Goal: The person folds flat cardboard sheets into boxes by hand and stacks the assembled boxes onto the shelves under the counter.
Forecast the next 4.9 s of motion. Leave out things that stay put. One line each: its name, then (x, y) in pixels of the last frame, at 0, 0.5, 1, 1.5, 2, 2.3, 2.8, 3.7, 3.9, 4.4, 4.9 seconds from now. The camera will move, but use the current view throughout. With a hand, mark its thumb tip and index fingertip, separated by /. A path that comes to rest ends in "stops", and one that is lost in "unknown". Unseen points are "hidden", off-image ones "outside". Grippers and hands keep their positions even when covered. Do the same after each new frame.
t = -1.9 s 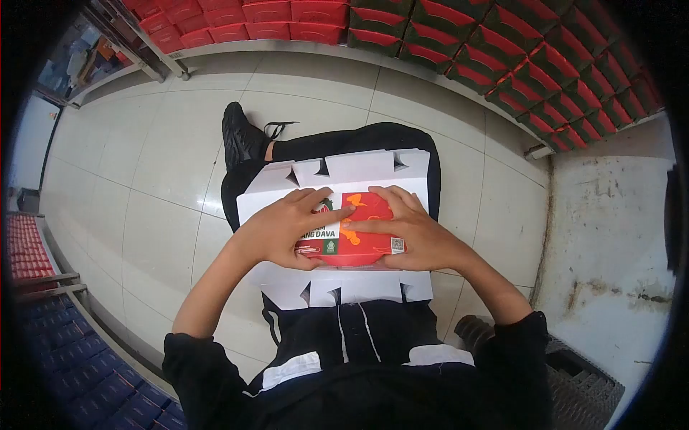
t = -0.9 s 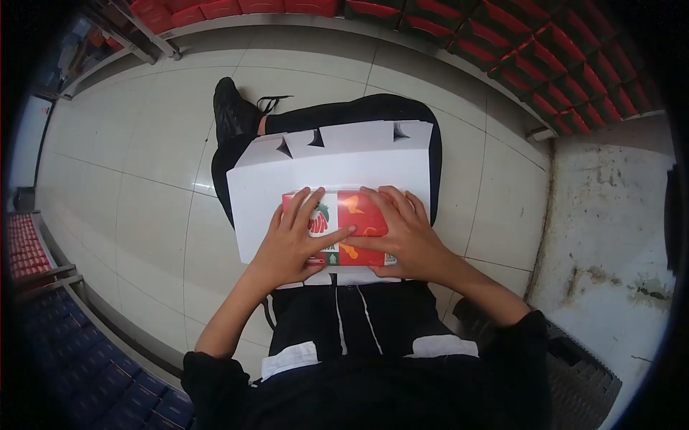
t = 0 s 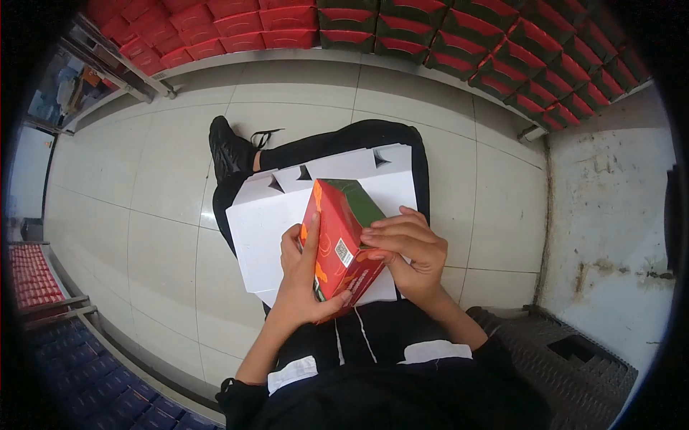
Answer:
red and green printed food box: (342, 239) (328, 233) (268, 196) (300, 203) (290, 213) (307, 218) (295, 213) (310, 234) (310, 235) (309, 235) (322, 247)
left hand: (349, 296)/(314, 215) (338, 280)/(326, 216) (222, 203)/(256, 175) (269, 203)/(309, 195) (231, 212)/(279, 185) (254, 229)/(301, 198) (237, 232)/(282, 194) (323, 271)/(316, 203) (319, 260)/(296, 199) (275, 214)/(276, 216) (291, 270)/(264, 245)
right hand: (367, 255)/(366, 236) (366, 205)/(354, 168) (324, 286)/(311, 241) (321, 289)/(313, 282) (354, 235)/(332, 199) (377, 213)/(352, 157) (331, 260)/(323, 244) (370, 204)/(370, 181) (330, 209)/(333, 190) (320, 214)/(320, 198) (334, 262)/(365, 210)

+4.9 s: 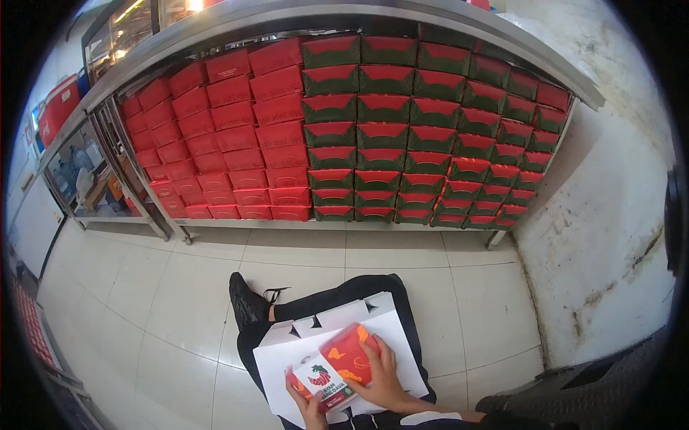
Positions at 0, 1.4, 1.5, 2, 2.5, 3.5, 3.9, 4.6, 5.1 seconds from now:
red and green printed food box: (336, 371) (308, 95) (294, 88) (265, 60) (264, 51) (281, 36) (310, 27) (333, 24) hidden
left hand: (314, 389)/(288, 374) (294, 84)/(286, 68) (299, 82)/(289, 64) (314, 67)/(300, 48) (320, 66)/(304, 45) (302, 72)/(302, 56) (312, 70)/(305, 46) (315, 27)/(310, 17) unknown
right hand: (346, 380)/(364, 340) (358, 106)/(355, 103) (341, 100)/(329, 104) (296, 70)/(265, 87) (266, 70)/(248, 62) (292, 47)/(264, 37) (324, 34)/(301, 21) (370, 73)/(369, 63) (408, 222)/(403, 211)

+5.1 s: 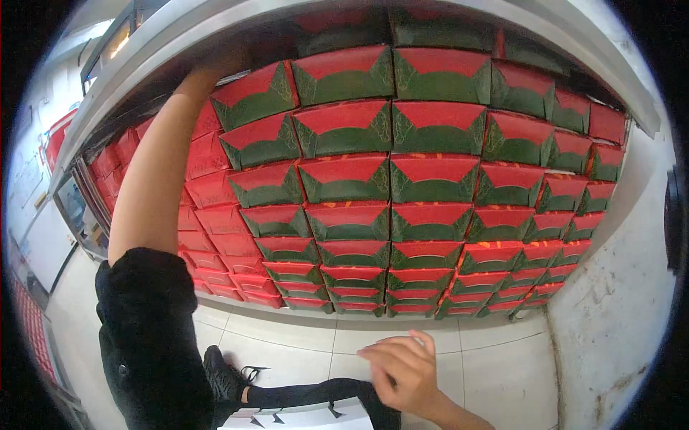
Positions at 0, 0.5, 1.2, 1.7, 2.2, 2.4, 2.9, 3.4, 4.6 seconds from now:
red and green printed food box: hidden hidden hidden (251, 55) (252, 58) (253, 58) (232, 60) (232, 60) hidden
red and green food box, white inside: (301, 419) (301, 419) (301, 419) (301, 419) (301, 419) (301, 419) (301, 419) (301, 419) outside
right hand: (370, 368)/(362, 356) (383, 383)/(375, 377) (389, 389)/(383, 385) (377, 403)/(370, 398) (367, 414)/(360, 409) (365, 418)/(358, 413) (370, 423)/(361, 414) unknown

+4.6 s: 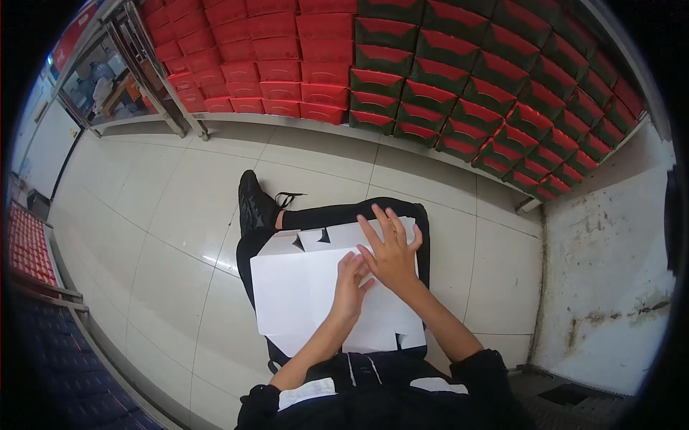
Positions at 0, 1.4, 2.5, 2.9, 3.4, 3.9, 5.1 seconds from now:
red and green food box, white inside: (334, 290) (292, 247) (292, 198) (285, 210) (322, 228) (296, 232) (305, 208)
left hand: (355, 258)/(356, 253) (333, 267)/(332, 245) (273, 294)/(284, 284) (292, 298)/(277, 303) (261, 311)/(210, 270) (319, 268)/(328, 258) (268, 295)/(251, 262)
right hand: (366, 246)/(363, 225) (368, 272)/(359, 259) (346, 256)/(332, 255) (324, 278)/(307, 251) (386, 251)/(390, 190) (357, 261)/(357, 247) (361, 264)/(361, 229)

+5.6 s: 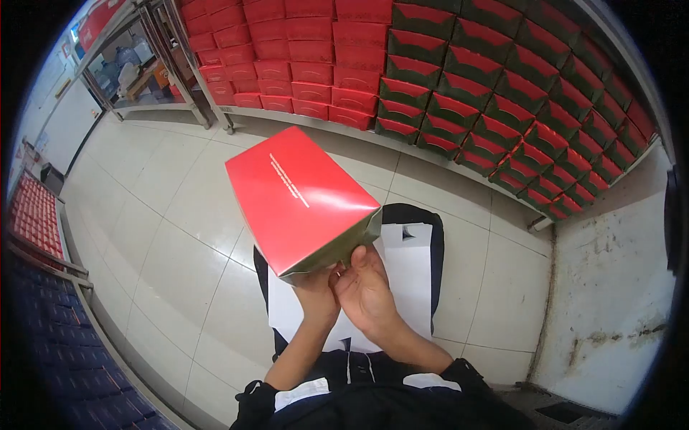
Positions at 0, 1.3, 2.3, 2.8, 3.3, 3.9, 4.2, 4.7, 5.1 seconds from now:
red and green food box, white inside: (306, 204) (354, 289) (357, 289) (358, 290) (373, 263) (376, 279) (371, 297) (367, 342) (367, 319)
left hand: (329, 254)/(320, 238) (315, 292)/(296, 275) (324, 325)/(322, 292) (329, 328)/(341, 293) (365, 310)/(359, 242) (353, 336)/(345, 257) (344, 342)/(358, 272) (319, 371)/(374, 317) (331, 361)/(364, 301)
right hand: (362, 248)/(353, 226) (400, 301)/(405, 272) (386, 321)/(382, 295) (390, 320)/(381, 306) (405, 290)/(415, 262) (404, 257)/(400, 241) (391, 257)/(385, 246) (391, 321)/(384, 313) (397, 301)/(389, 280)

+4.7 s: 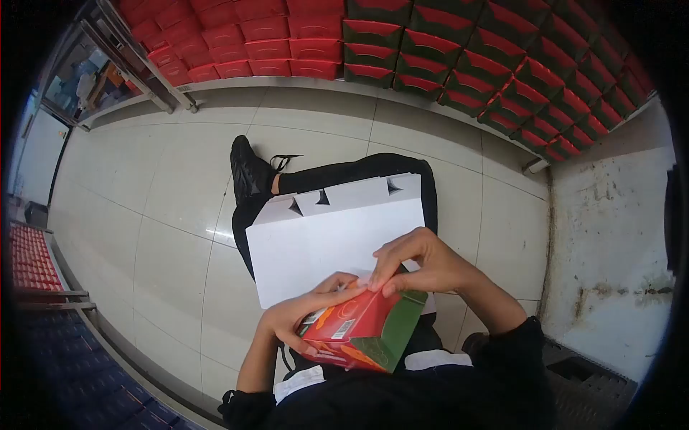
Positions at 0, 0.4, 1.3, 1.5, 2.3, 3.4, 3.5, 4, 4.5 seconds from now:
red and green food box, white inside: (361, 325) (356, 298) (239, 249) (243, 230) (297, 231) (334, 252) (336, 250) (334, 247) (277, 202)
left hand: (314, 359)/(365, 291) (326, 347)/(353, 273) (255, 272)/(263, 226) (239, 261)/(259, 215) (244, 254)/(286, 217) (341, 287)/(329, 226) (341, 286)/(327, 223) (344, 284)/(302, 228) (274, 271)/(240, 229)
right hand: (384, 300)/(375, 291) (387, 279)/(374, 255) (328, 243)/(333, 228) (320, 255)/(324, 235) (352, 251)/(337, 251) (345, 231)/(346, 196) (346, 230)/(344, 198) (361, 247)/(391, 200) (303, 208)/(327, 133)

